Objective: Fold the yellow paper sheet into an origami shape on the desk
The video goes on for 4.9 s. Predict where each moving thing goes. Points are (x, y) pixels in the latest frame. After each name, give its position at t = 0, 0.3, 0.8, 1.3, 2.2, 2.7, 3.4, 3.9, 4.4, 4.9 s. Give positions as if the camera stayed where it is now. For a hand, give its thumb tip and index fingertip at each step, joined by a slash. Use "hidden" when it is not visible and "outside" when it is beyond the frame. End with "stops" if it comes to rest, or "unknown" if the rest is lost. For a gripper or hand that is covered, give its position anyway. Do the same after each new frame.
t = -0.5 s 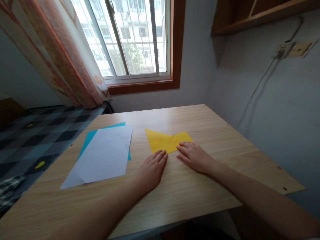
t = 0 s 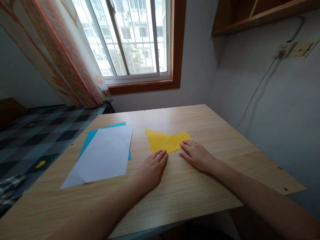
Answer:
yellow paper sheet: (168, 143) (167, 143) (168, 143) (168, 143) (167, 143) (166, 144) (166, 143) (168, 144) (171, 152) (176, 154)
left hand: (162, 166)/(168, 155) (162, 166)/(169, 156) (162, 166)/(168, 156) (160, 165)/(164, 157) (156, 167)/(157, 166) (157, 152)/(151, 140) (158, 155)/(159, 140) (163, 161)/(171, 147) (174, 184)/(190, 183) (164, 159)/(167, 149)
right hand: (180, 154)/(180, 146) (176, 161)/(171, 146) (176, 163)/(172, 153) (177, 160)/(174, 152) (185, 147)/(188, 149) (186, 148)/(188, 147) (185, 148)/(184, 142) (189, 139)/(189, 124) (191, 135)/(189, 140) (193, 137)/(190, 133)

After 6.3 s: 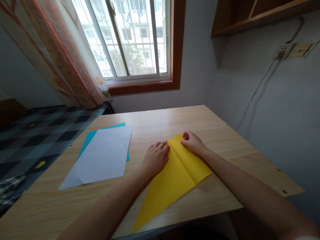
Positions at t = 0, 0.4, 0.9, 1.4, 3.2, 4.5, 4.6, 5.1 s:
yellow paper sheet: (174, 176) (174, 177) (174, 178) (175, 173) (173, 186) (186, 187) stops
left hand: (168, 153)/(170, 151) (168, 155)/(170, 152) (168, 155)/(171, 152) (166, 146)/(166, 140) (168, 147)/(167, 149) (171, 147)/(168, 152) (170, 147)/(167, 153) (173, 149)/(167, 155)
right hand: (182, 142)/(183, 138) (182, 141)/(180, 138) (181, 138)/(181, 136) (183, 133)/(183, 132) (170, 150)/(175, 156) stops

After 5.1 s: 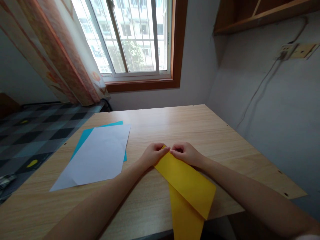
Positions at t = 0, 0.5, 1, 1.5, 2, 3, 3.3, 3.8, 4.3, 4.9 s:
yellow paper sheet: (187, 189) (186, 183) (186, 181) (178, 167) (173, 159) (194, 174) (195, 177) (194, 176) (196, 173) (197, 170)
left hand: (172, 149)/(166, 155) (167, 144)/(165, 151) (166, 143)/(164, 151) (159, 136)/(157, 142) (150, 133)/(149, 138) (166, 146)/(168, 144) (171, 155)/(172, 157) (169, 155)/(169, 157) (166, 152)/(167, 153) (162, 149)/(164, 151)
right hand: (171, 151)/(174, 157) (172, 152)/(177, 157) (172, 151)/(175, 156) (178, 147)/(182, 152) (187, 143)/(192, 148) (178, 150)/(176, 154) (177, 155)/(178, 160) (175, 154)/(177, 159) (179, 150)/(180, 154) (181, 147)/(182, 151)

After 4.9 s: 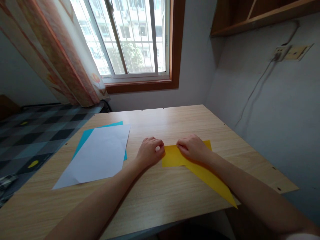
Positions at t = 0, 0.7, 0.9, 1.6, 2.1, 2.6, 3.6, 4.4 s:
yellow paper sheet: (195, 167) (192, 171) (191, 172) (191, 174) (187, 171) (182, 168) (173, 157) (174, 147)
left hand: (162, 148)/(163, 150) (170, 149)/(169, 150) (169, 150)/(167, 152) (168, 149)/(167, 151) (166, 145)/(165, 148) (162, 144)/(162, 146) (153, 138)/(154, 140) (152, 138)/(152, 140)
right hand: (180, 146)/(181, 150) (175, 148)/(175, 151) (174, 148)/(172, 151) (176, 148)/(176, 151) (178, 147)/(178, 149) (181, 147)/(181, 149) (185, 143)/(186, 145) (192, 131)/(192, 134)

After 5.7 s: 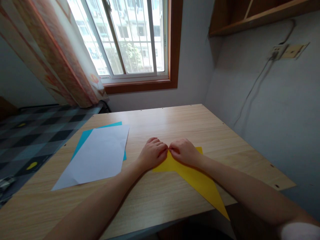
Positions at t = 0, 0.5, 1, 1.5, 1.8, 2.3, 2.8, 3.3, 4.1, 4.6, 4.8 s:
yellow paper sheet: (187, 173) (188, 171) (191, 167) (192, 165) (193, 163) (189, 170) (186, 169) (176, 158) (171, 147) (190, 170) (188, 181)
left hand: (166, 151)/(166, 154) (165, 150)/(165, 152) (160, 147)/(161, 149) (156, 144)/(157, 146) (157, 141)/(159, 141) (167, 147)/(165, 150) (164, 146)/(164, 148) (156, 139)/(156, 141) (148, 137)/(148, 139) (165, 147)/(165, 150) (168, 151)/(167, 153)
right hand: (171, 150)/(171, 153) (172, 149)/(173, 151) (175, 145)/(175, 148) (177, 143)/(176, 146) (178, 141)/(177, 144) (171, 147)/(170, 149) (174, 145)/(172, 148) (181, 141)/(179, 143) (190, 133)/(190, 136) (175, 144)/(172, 144) (172, 150)/(172, 154)

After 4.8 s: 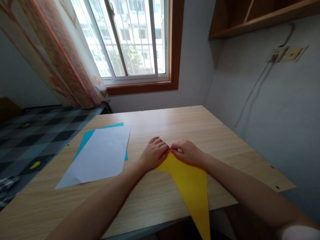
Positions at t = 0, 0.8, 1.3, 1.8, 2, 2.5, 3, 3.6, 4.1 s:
yellow paper sheet: (189, 181) (192, 174) (192, 169) (181, 168) (177, 159) (169, 153) (171, 151) (182, 166) (179, 163)
left hand: (169, 151)/(168, 154) (163, 147)/(164, 149) (161, 143)/(165, 140) (163, 143)/(162, 145) (157, 138)/(158, 141) (149, 134)/(150, 135) (149, 134)/(150, 136) (160, 142)/(161, 143) (159, 140)/(158, 134)
right hand: (173, 151)/(173, 155) (176, 147)/(176, 151) (177, 145)/(176, 148) (176, 145)/(174, 147) (180, 142)/(178, 144) (182, 139)/(180, 142) (189, 132)/(188, 134) (175, 144)/(172, 146) (177, 143)/(175, 145)

